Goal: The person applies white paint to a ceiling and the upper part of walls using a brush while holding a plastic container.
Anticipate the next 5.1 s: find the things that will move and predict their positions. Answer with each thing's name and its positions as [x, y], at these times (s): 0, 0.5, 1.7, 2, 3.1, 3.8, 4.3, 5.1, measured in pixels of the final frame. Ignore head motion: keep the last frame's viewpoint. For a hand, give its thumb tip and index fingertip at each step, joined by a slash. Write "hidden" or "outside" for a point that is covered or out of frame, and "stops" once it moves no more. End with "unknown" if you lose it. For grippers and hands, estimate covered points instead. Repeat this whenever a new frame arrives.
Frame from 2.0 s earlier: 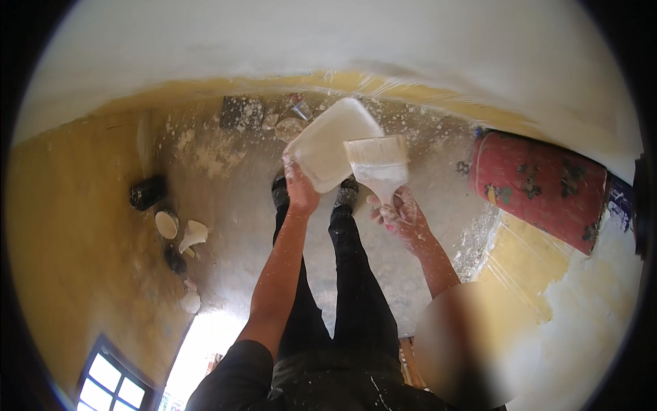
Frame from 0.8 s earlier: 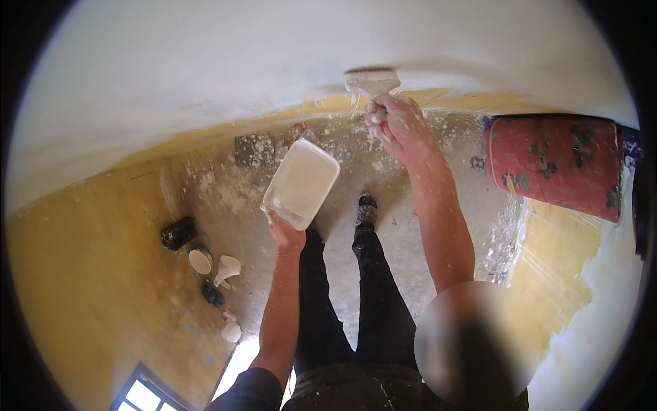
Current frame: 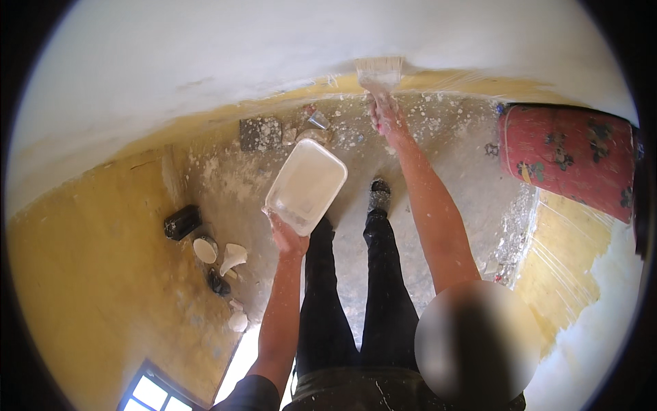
white plastic paint container: [306, 187] [297, 183] [283, 189] [277, 187] [332, 177] [345, 179] [360, 172] [344, 176]
wide paint brush: [380, 80] [359, 74] [358, 81] [330, 57] [454, 58] [410, 92] [516, 58] [422, 96]
left hand: [267, 209]/[280, 194] [255, 206]/[270, 191] [243, 212]/[257, 195] [236, 210]/[251, 191] [285, 192]/[303, 176] [303, 195]/[316, 179] [314, 191]/[329, 172] [301, 191]/[315, 175]
right hand: [380, 94]/[369, 102] [357, 83]/[351, 92] [356, 92]/[350, 97] [340, 102]/[335, 124] [468, 105]/[456, 121] [412, 108]/[409, 115] [527, 111]/[515, 125] [422, 114]/[420, 119]

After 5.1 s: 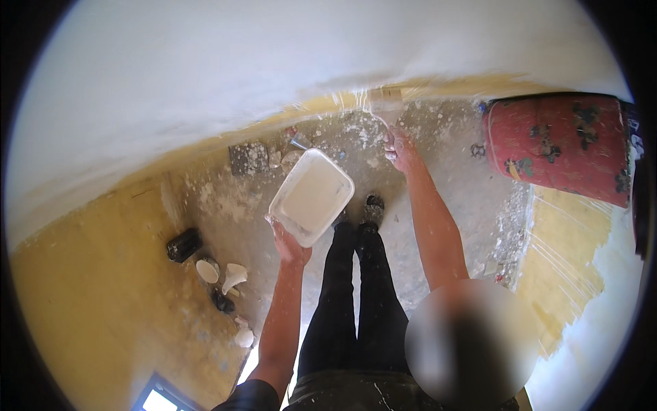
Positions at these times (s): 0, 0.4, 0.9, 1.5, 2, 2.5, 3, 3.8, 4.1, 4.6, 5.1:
white plastic paint container: [311, 197] [309, 189] [323, 187] [353, 194] [357, 183] [348, 201] [362, 188] [352, 194] [359, 195] [382, 188] [375, 211]
wide paint brush: [387, 109] [409, 73] [438, 49] [419, 92] [515, 23] [413, 102] [547, 50] [417, 98] [443, 83] [545, 1] [439, 98]
left hand: [271, 215]/[286, 198] [264, 210]/[283, 191] [276, 209]/[293, 191] [310, 217]/[324, 195] [308, 212]/[323, 189] [307, 226]/[320, 204] [318, 218]/[330, 194] [311, 223]/[323, 200] [317, 225]/[329, 200] [337, 221]/[347, 193] [329, 245]/[342, 218]
right hand: [389, 126]/[387, 132] [420, 90]/[416, 93] [442, 76]/[431, 80] [419, 108]/[417, 109] [529, 86]/[496, 60] [417, 119]/[410, 120] [563, 102]/[548, 91] [419, 115]/[416, 119] [442, 95]/[441, 97] [558, 56]/[532, 32] [445, 115]/[435, 119]

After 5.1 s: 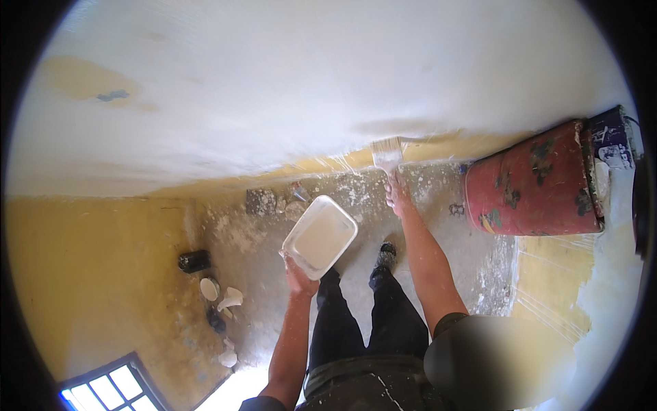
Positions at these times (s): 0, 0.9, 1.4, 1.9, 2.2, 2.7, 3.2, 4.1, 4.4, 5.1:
white plastic paint container: [320, 237] [339, 268] [331, 272] [332, 264] [341, 249] [367, 221] [352, 221] [329, 175] [328, 178] [304, 194]
wide paint brush: [388, 159] [388, 313] [322, 327] [320, 315] [345, 285] [443, 210] outside hidden hidden hidden
left hand: [283, 252]/[299, 240] [295, 273]/[309, 256] [282, 270]/[300, 253] [285, 262]/[303, 248] [292, 247]/[310, 233] [312, 231]/[329, 210] [307, 244]/[315, 217] [276, 189]/[291, 166] [274, 191]/[295, 175] [257, 208]/[279, 189]
right hand: [391, 172]/[387, 176] [416, 350]/[434, 313] [347, 359]/[356, 353] [338, 351]/[357, 344] [369, 332]/[381, 310] [458, 252]/[445, 242] outside unknown

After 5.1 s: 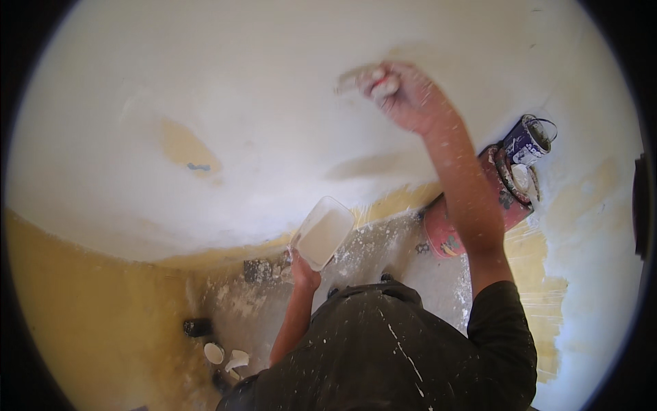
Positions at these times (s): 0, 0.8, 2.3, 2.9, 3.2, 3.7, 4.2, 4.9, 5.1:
white plastic paint container: [322, 233] [313, 240] [353, 246] [358, 244] [357, 257] [364, 256] [364, 250] [363, 255] [358, 259]
wide paint brush: [361, 79] [365, 177] [386, 196] [385, 99] [371, 174] [380, 168] [383, 187] [386, 205] [376, 183]
left hand: [295, 243]/[305, 233] [283, 252]/[293, 242] [327, 261]/[334, 250] [328, 260]/[335, 250] [329, 271]/[336, 261] [336, 269]/[344, 259] [337, 262]/[344, 252] [332, 271]/[340, 261] [332, 274]/[338, 264]
right hand: [375, 72]/[351, 80] [371, 192]/[366, 193] [382, 197]/[380, 202] [391, 114]/[377, 115] [375, 187]/[367, 191] [376, 171]/[376, 172] [420, 85]/[395, 82] [379, 212]/[377, 216] [373, 190]/[372, 190]

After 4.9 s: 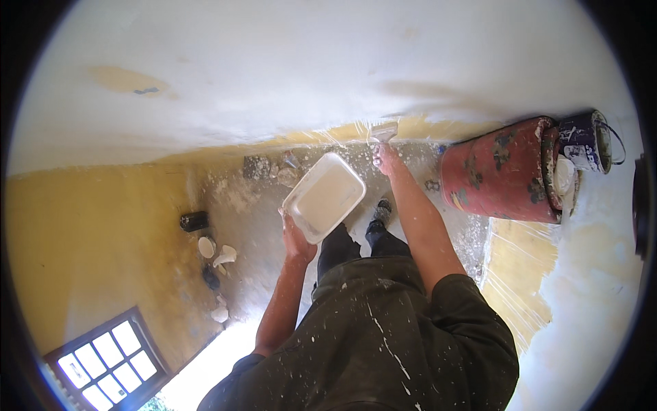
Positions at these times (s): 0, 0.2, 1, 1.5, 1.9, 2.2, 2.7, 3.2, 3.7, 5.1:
white plastic paint container: [324, 197] [319, 201] [313, 224] [313, 237] [315, 234] [315, 227] [315, 238] [311, 235] [307, 240] [333, 213]
wide paint brush: [383, 135] [367, 108] [349, 108] [370, 141] [365, 110] [384, 84] [374, 121] [365, 125] [361, 97] [345, 238]
left hand: [281, 212]/[297, 198] [281, 215]/[295, 202] [301, 235]/[294, 224] [309, 253]/[293, 239] [307, 248]/[296, 234] [282, 236]/[297, 226] [290, 244]/[297, 238] [279, 245]/[293, 236] [277, 251]/[290, 241] [295, 217]/[312, 202]
right hand: [373, 141]/[369, 145] [362, 116]/[360, 116] [352, 121]/[352, 117] [371, 152]/[368, 158] [365, 119]/[362, 124] [383, 119]/[375, 120] [370, 133]/[366, 138] [363, 130]/[362, 136] [362, 121]/[359, 120] [388, 260]/[384, 237]

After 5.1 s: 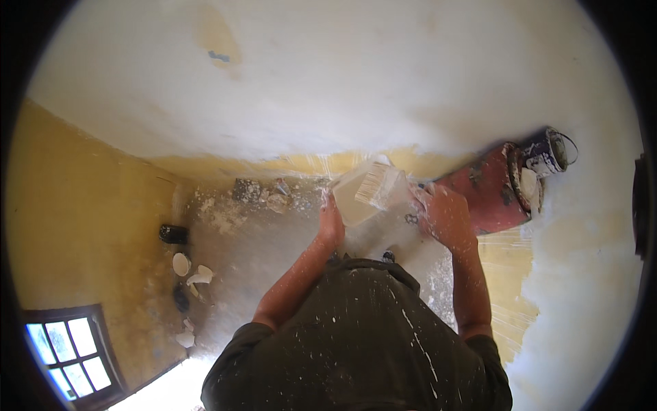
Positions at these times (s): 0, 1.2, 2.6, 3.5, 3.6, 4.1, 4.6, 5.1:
white plastic paint container: [362, 192] [417, 201] [390, 209] [381, 207] [384, 207] [382, 205] [388, 196] [393, 198]
wide paint brush: [389, 191] hidden [382, 205] [375, 191] [381, 188] [396, 184] [412, 178] [396, 174]
left hand: [331, 190]/[342, 184] [392, 188]/[395, 182] [354, 193]/[363, 192] [346, 194]/[355, 191] [348, 194]/[357, 191] [349, 195]/[359, 188] [348, 187]/[358, 182] [356, 180]/[362, 184]
right hand: [423, 206]/[420, 188] [453, 210]/[452, 206] [404, 202]/[403, 195] [410, 196]/[409, 194] [412, 193]/[412, 192] [412, 198]/[412, 196] [435, 183]/[435, 179] [422, 178]/[422, 177]

